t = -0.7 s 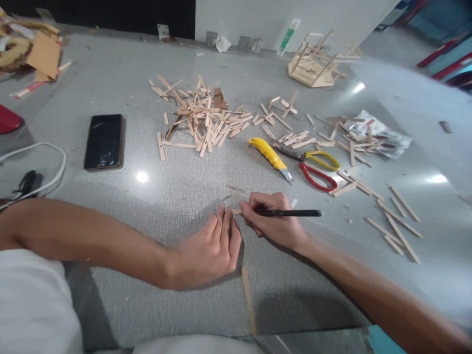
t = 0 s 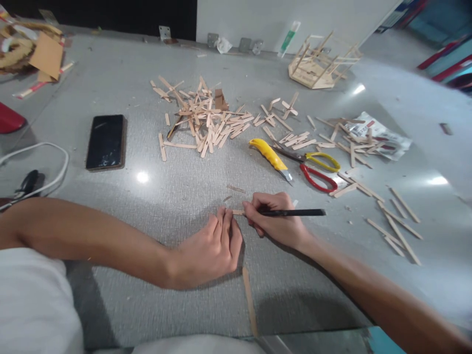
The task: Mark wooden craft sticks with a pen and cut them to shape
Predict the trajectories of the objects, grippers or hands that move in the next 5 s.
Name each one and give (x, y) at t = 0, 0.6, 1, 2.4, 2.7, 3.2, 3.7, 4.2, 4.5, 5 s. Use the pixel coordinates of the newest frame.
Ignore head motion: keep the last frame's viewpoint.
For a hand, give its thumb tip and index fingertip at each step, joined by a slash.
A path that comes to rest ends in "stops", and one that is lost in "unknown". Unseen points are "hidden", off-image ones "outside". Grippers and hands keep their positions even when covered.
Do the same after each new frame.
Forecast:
black pen: (288, 212) (287, 212) (287, 212) (286, 211) (289, 209) (287, 210) (287, 207) (282, 207) stops

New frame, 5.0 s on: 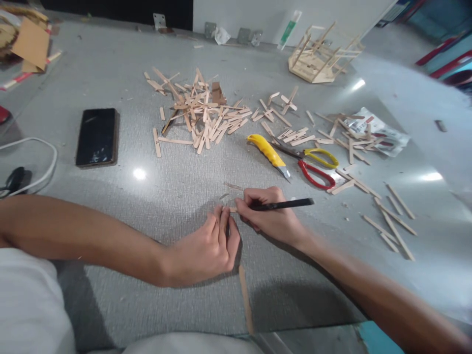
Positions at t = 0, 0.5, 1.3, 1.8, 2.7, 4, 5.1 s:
black pen: (278, 206) (278, 203) (276, 204) (278, 203) (278, 204) (286, 203) (258, 193)
wooden craft stick: (233, 209) (233, 209) (233, 210) (234, 209) (233, 209) (235, 209) (233, 200)
left hand: (225, 236)/(232, 218) (226, 237)/(231, 218) (226, 236)/(232, 218) (226, 235)/(232, 218) (225, 235)/(232, 218) (225, 237)/(232, 217) (193, 209)/(212, 202)
right hand: (231, 201)/(255, 218) (229, 200)/(250, 215) (230, 201)/(253, 216) (230, 199)/(250, 214) (231, 198)/(253, 217) (235, 197)/(256, 215) (308, 163)/(301, 157)

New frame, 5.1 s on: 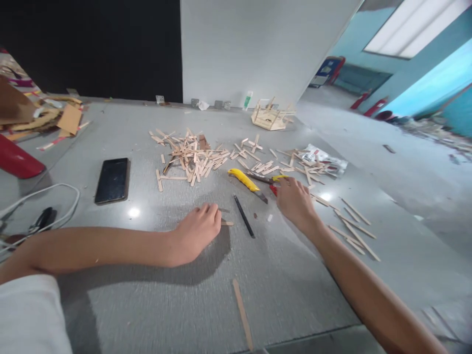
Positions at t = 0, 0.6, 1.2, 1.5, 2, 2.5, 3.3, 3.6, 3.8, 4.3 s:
yellow utility knife: (247, 183) (247, 182) (290, 174) (289, 202) (278, 226) (267, 222) stops
wooden craft stick: (224, 223) (226, 217) (216, 222) (232, 233) (234, 230) (231, 222) stops
left hand: (190, 235)/(207, 226) (195, 231)/(212, 228) (220, 213)/(223, 216) (226, 223)/(216, 225) (219, 218)/(226, 226) (209, 228)/(227, 213) (209, 223)/(229, 208) stops
right hand: (279, 189)/(274, 184) (255, 192)/(253, 192) (270, 182)/(275, 187) (272, 186)/(253, 203) (239, 218)/(243, 222) (238, 214)/(238, 221) (238, 213)/(245, 217) (237, 211)/(245, 222) (235, 213)/(242, 222) (234, 213)/(240, 218)

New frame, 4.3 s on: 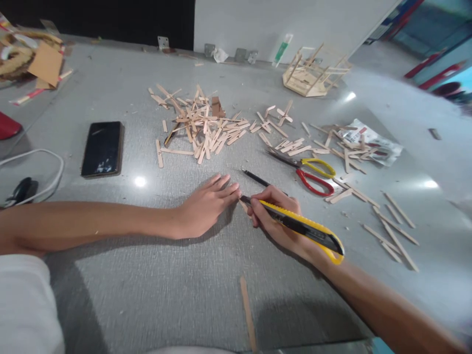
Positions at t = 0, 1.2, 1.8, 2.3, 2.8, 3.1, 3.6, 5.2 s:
left hand: (217, 205)/(242, 194) (222, 210)/(239, 194) (228, 206)/(238, 202) stops

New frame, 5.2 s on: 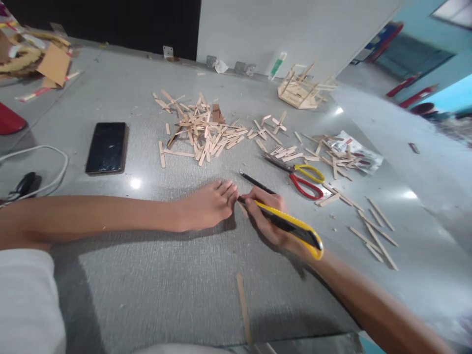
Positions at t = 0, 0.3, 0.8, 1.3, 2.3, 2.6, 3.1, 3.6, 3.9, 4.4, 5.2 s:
yellow utility knife: (285, 222) (287, 223) (292, 223) (289, 222) (291, 225) (291, 227) (294, 230) (296, 229) (296, 228) (296, 227) (311, 227)
wooden craft stick: (242, 206) (243, 206) (242, 206) (240, 205) (241, 206) (243, 208) (244, 206) (300, 209) (304, 218) (315, 261) (231, 216)
left hand: (226, 207)/(235, 195) (223, 206)/(235, 196) (227, 207)/(236, 195) (225, 207)/(236, 196) (224, 207)/(234, 195) (219, 204)/(242, 190) (230, 192)/(225, 201) (277, 224)/(263, 225) (292, 237)/(276, 230) (277, 233)/(274, 238) (233, 204)/(229, 214)
right hand: (244, 198)/(250, 211) (245, 201)/(250, 213) (250, 198)/(250, 211) (247, 198)/(247, 208) (244, 203)/(254, 215) (248, 204)/(248, 209) (262, 197)/(255, 190) (264, 197)/(257, 189) (263, 199)/(258, 190) (264, 194)/(258, 189) (264, 198)/(259, 205)

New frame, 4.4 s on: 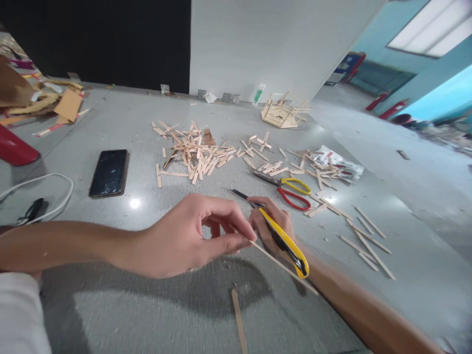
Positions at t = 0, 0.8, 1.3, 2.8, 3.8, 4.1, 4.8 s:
yellow utility knife: (283, 239) (296, 238) (278, 245) (278, 254) (274, 248) (274, 253) (275, 256)
wooden craft stick: (282, 265) (223, 232) (228, 228) stops
left hand: (252, 243)/(250, 247) (224, 219)/(221, 230) (229, 219)/(218, 225) (228, 219)/(216, 221) stops
right hand: (252, 209)/(247, 204) (252, 213)/(250, 219) (235, 226)/(236, 232) (236, 231)/(237, 237) (233, 228)/(231, 233) (234, 230)/(234, 236) (237, 232)/(231, 234)

